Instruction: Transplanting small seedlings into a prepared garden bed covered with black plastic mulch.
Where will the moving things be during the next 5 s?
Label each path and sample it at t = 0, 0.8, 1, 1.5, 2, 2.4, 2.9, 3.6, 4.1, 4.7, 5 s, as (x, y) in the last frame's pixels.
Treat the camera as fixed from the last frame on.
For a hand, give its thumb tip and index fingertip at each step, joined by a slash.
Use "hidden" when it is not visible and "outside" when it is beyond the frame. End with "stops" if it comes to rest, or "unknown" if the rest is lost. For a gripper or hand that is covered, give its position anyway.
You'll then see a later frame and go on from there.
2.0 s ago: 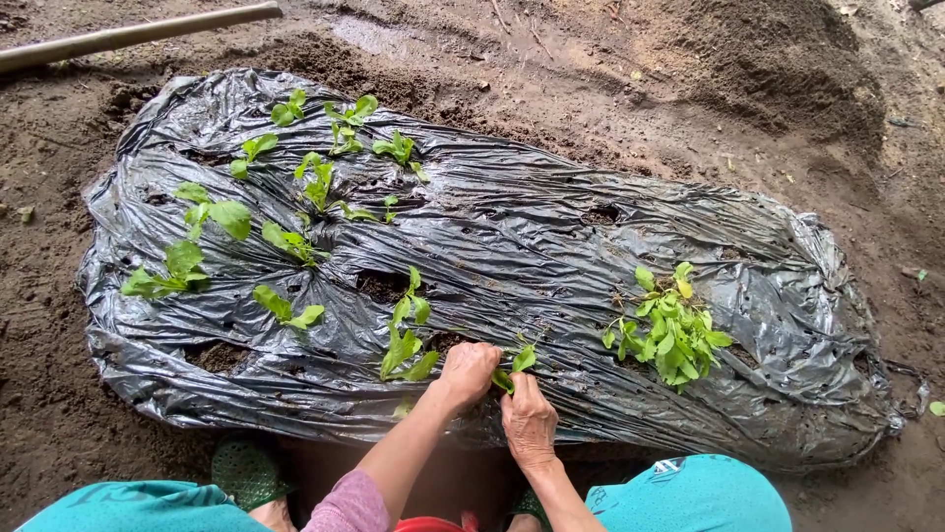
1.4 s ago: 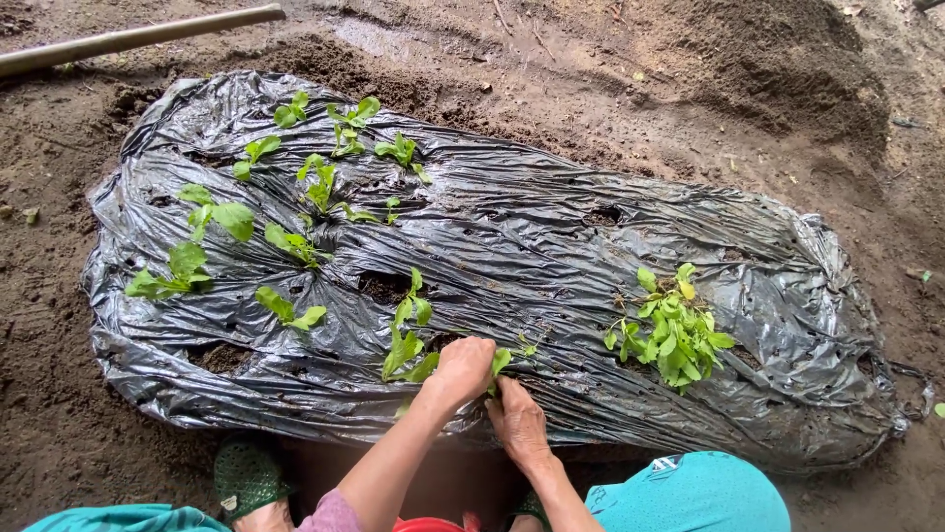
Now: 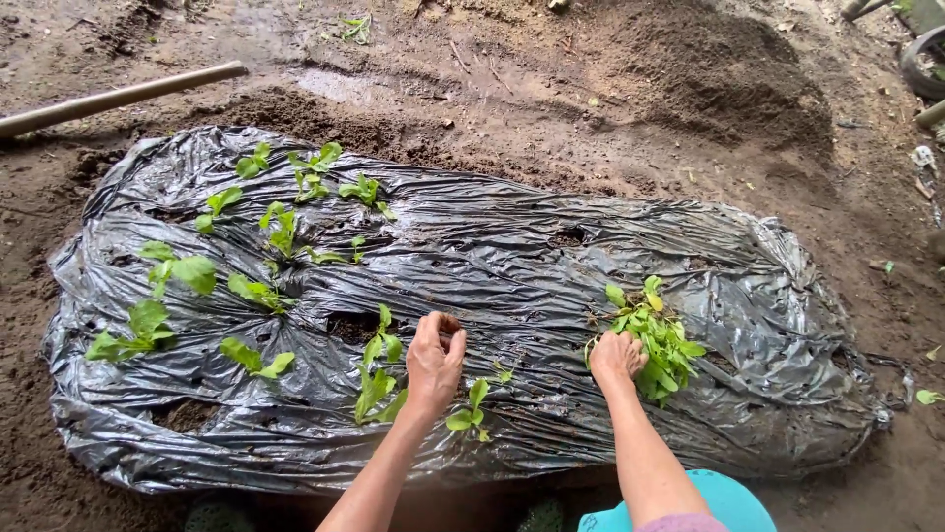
slender green seedling: hidden (542, 335) (545, 338) (562, 331) stops
left hand: (460, 336)/(457, 332) (464, 330)/(465, 324) (464, 327)/(466, 308) (465, 330)/(475, 307) (458, 351)/(477, 319) (453, 360)/(477, 328) (454, 353)/(471, 318) (450, 347)/(466, 308) (456, 345)/(468, 308) stops
right hand: (600, 345)/(606, 346) (549, 334)/(552, 336) (545, 322)/(547, 314) (501, 313)/(495, 308) (488, 311)/(470, 312) (483, 306)/(463, 299) (511, 342)/(472, 320) (496, 341)/(471, 328) (489, 341)/(487, 353) (476, 344)/(480, 351) (475, 333)/(482, 349)

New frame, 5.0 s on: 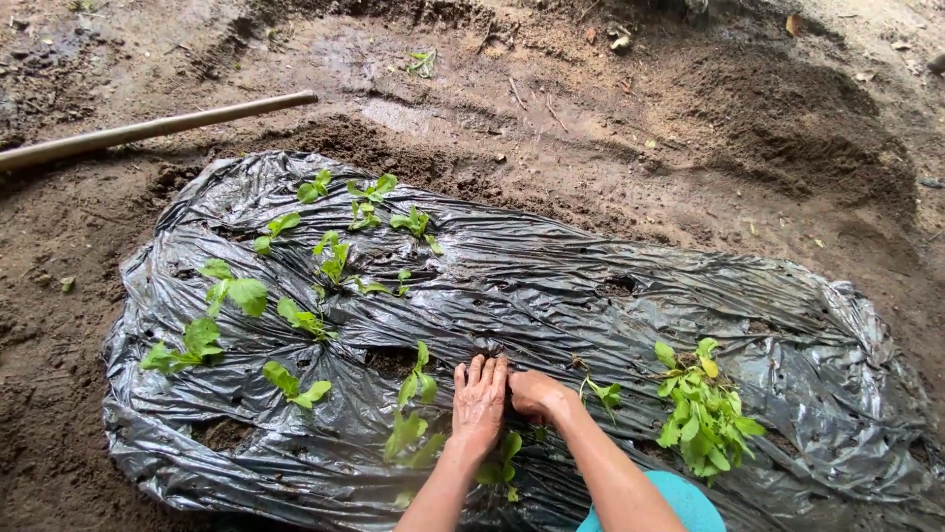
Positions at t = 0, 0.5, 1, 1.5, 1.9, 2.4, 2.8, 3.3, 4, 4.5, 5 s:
slender green seedling: (600, 392) (584, 390) (569, 392) (536, 385) (521, 370) (517, 370) (511, 370) (509, 371) (522, 373) (512, 371) (513, 370)
left hand: (491, 391)/(503, 357) (485, 395)/(500, 355) (491, 383)/(501, 374) (485, 372)/(495, 365) (492, 385)/(499, 385) (492, 394)/(502, 388) (487, 396)/(499, 389) (479, 393)/(489, 386) (474, 397)/(488, 392) (506, 391)/(510, 382) (505, 382)/(503, 380)
right hand: (510, 383)/(516, 401) (588, 406)/(603, 391) (572, 396)/(565, 399) (541, 384)/(540, 389) (524, 375)/(528, 381) (523, 377)/(524, 389) (520, 379)/(528, 387) (514, 368)/(518, 378) (536, 346)/(541, 365) (519, 355)/(515, 375) (537, 372)/(520, 367)

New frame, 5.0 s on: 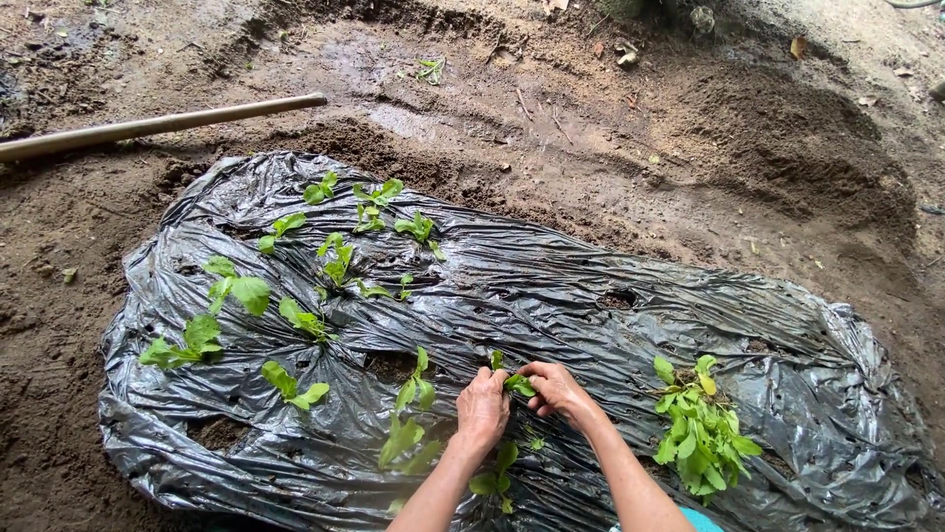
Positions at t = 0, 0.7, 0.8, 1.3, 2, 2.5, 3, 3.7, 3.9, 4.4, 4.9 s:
seedling with a yellow leaf: hidden hidden hidden hidden hidden (707, 374) (700, 376) (690, 376) (686, 371) (687, 365) (638, 271)
bunch of leafy seedlings: (703, 429) (703, 429) (703, 429) (703, 429) (703, 429) (703, 429) (711, 438) (692, 436) (692, 408) stops
left hand: (502, 390)/(501, 388) (500, 393)/(501, 389) (500, 394)/(502, 387) (492, 392)/(503, 382) (488, 379)/(485, 377) (504, 387)/(498, 380) (508, 394)/(501, 392) (505, 381)/(503, 381) (489, 368)/(487, 373) (471, 299)/(468, 303) (469, 305)/(465, 312)
right hand: (535, 381)/(518, 376) (527, 400)/(507, 400) (528, 402)/(507, 399) (546, 391)/(526, 378) (632, 353)/(628, 349) (689, 409)/(691, 410) (714, 421)/(708, 421) (710, 387)/(706, 389) (713, 391)/(702, 385) (690, 379)/(696, 373) (632, 277)/(632, 280)

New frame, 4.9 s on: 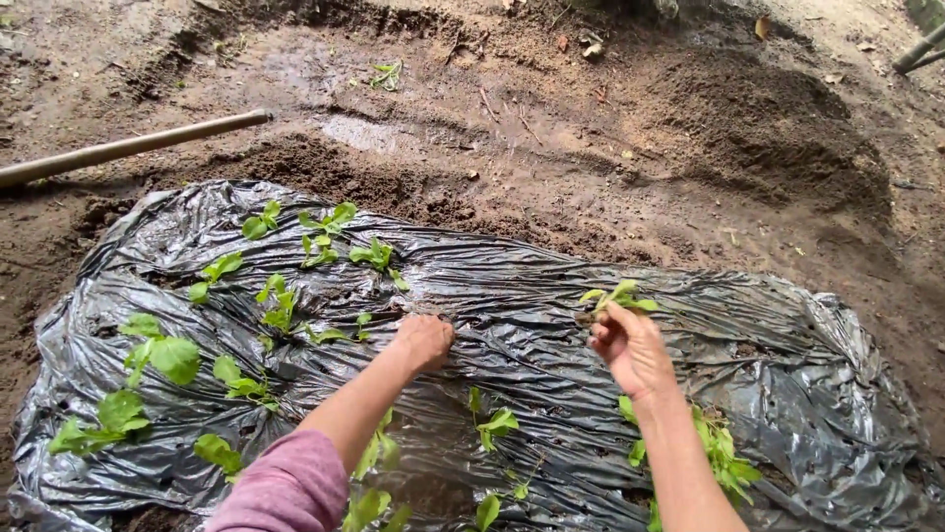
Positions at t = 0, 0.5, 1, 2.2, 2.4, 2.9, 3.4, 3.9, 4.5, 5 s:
seedling with a yellow leaf: (616, 300) (542, 295) (501, 311) (486, 318) (489, 319) (471, 329) (453, 339) stops
left hand: (440, 338)/(437, 345) (445, 352)/(438, 361) (453, 355)/(442, 363) (453, 351)/(443, 363) (442, 347)/(437, 352) (425, 324)/(426, 332) (424, 331)/(427, 342) (426, 343)/(425, 349) (416, 338)/(429, 330) (408, 310)/(417, 310)
right hand: (610, 307)/(611, 310) (534, 301)/(533, 301) (489, 318)/(490, 317) (477, 323)/(479, 313) (480, 325)/(483, 314) (466, 337)/(465, 329) (461, 344)/(458, 338) (475, 345)/(472, 348) (470, 337)/(465, 326) (522, 314)/(516, 305)

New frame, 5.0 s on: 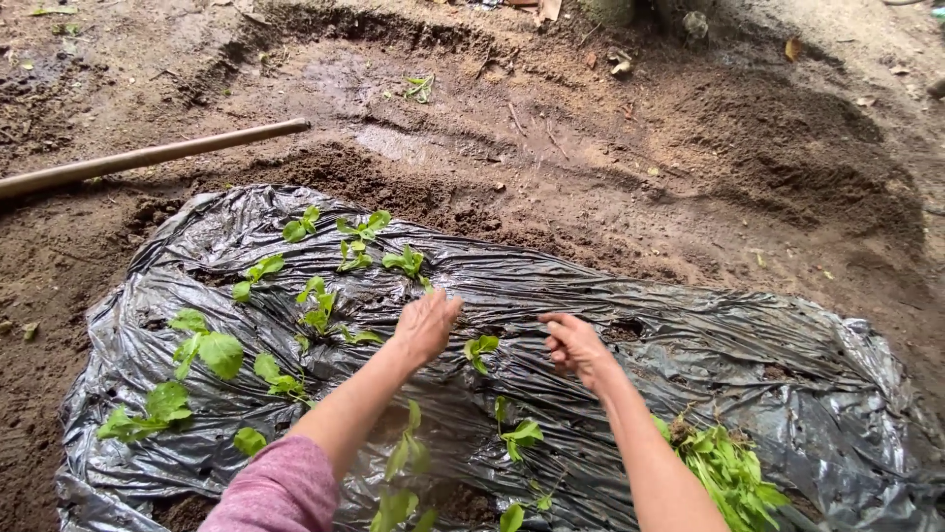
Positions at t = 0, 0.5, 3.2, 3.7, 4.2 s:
left hand: (437, 318)/(445, 318) (413, 340)/(423, 334) outside outside outside/(406, 530)
right hand: (550, 327)/(543, 318) (676, 369)/(674, 360) unknown

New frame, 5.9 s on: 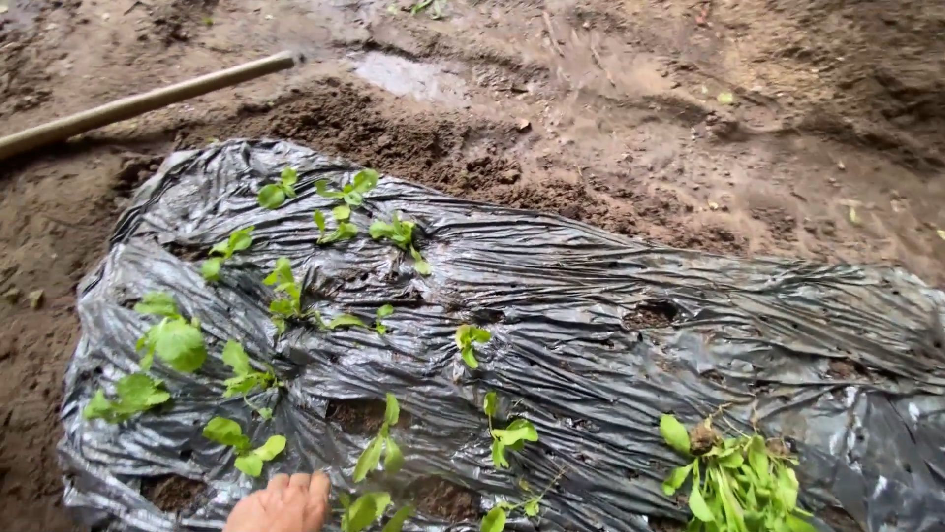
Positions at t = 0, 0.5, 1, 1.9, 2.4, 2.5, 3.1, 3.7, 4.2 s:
left hand: (326, 518)/(322, 481) outside/(330, 515) (350, 487)/(341, 488) (697, 511)/outside (451, 338)/(445, 332) (456, 306)/(452, 298) (467, 242)/(471, 240) (483, 272)/(495, 267) (482, 274)/(491, 271)

